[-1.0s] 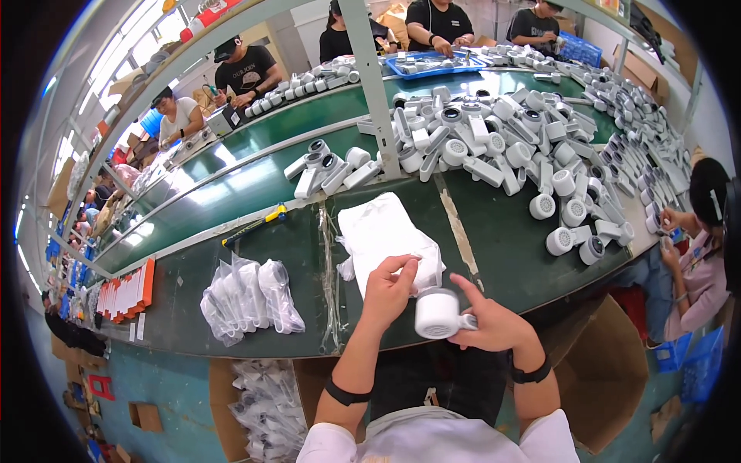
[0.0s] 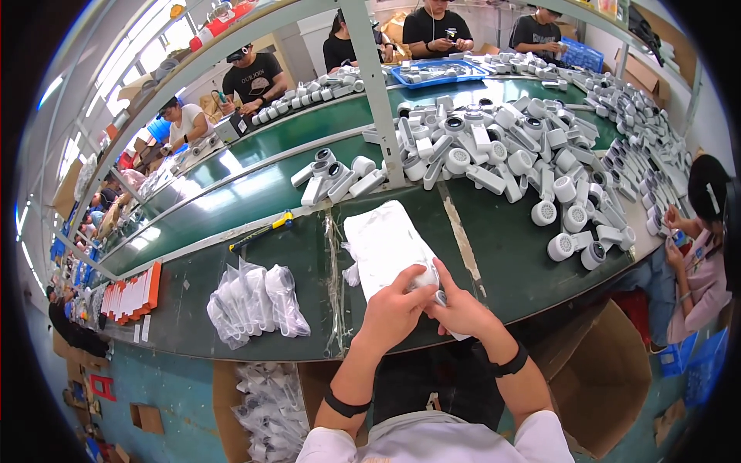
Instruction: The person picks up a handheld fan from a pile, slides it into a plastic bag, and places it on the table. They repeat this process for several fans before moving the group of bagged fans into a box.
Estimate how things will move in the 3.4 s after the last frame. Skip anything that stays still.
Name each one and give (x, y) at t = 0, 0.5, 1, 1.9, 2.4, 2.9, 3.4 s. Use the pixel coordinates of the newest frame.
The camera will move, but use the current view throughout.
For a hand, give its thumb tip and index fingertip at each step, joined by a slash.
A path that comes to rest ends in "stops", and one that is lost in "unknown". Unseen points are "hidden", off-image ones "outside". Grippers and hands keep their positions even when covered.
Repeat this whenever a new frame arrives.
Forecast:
white handheld fan: (438, 296) (443, 272) (437, 267) (368, 275) (196, 335) (209, 321) (209, 323)
clear plastic bag: (424, 277) (441, 253) (439, 258) (370, 284) (197, 337) (208, 320) (209, 323)
left hand: (425, 297)/(432, 288) (440, 309)/(438, 294) (420, 298)/(417, 281) (371, 313)/(371, 292) (214, 354)/(200, 355) (235, 316)/(212, 316) (252, 318)/(229, 306)
right hand: (425, 304)/(436, 268) (440, 279)/(444, 265) (437, 265)/(447, 254) (418, 321)/(411, 311) (409, 324)/(409, 321) stops

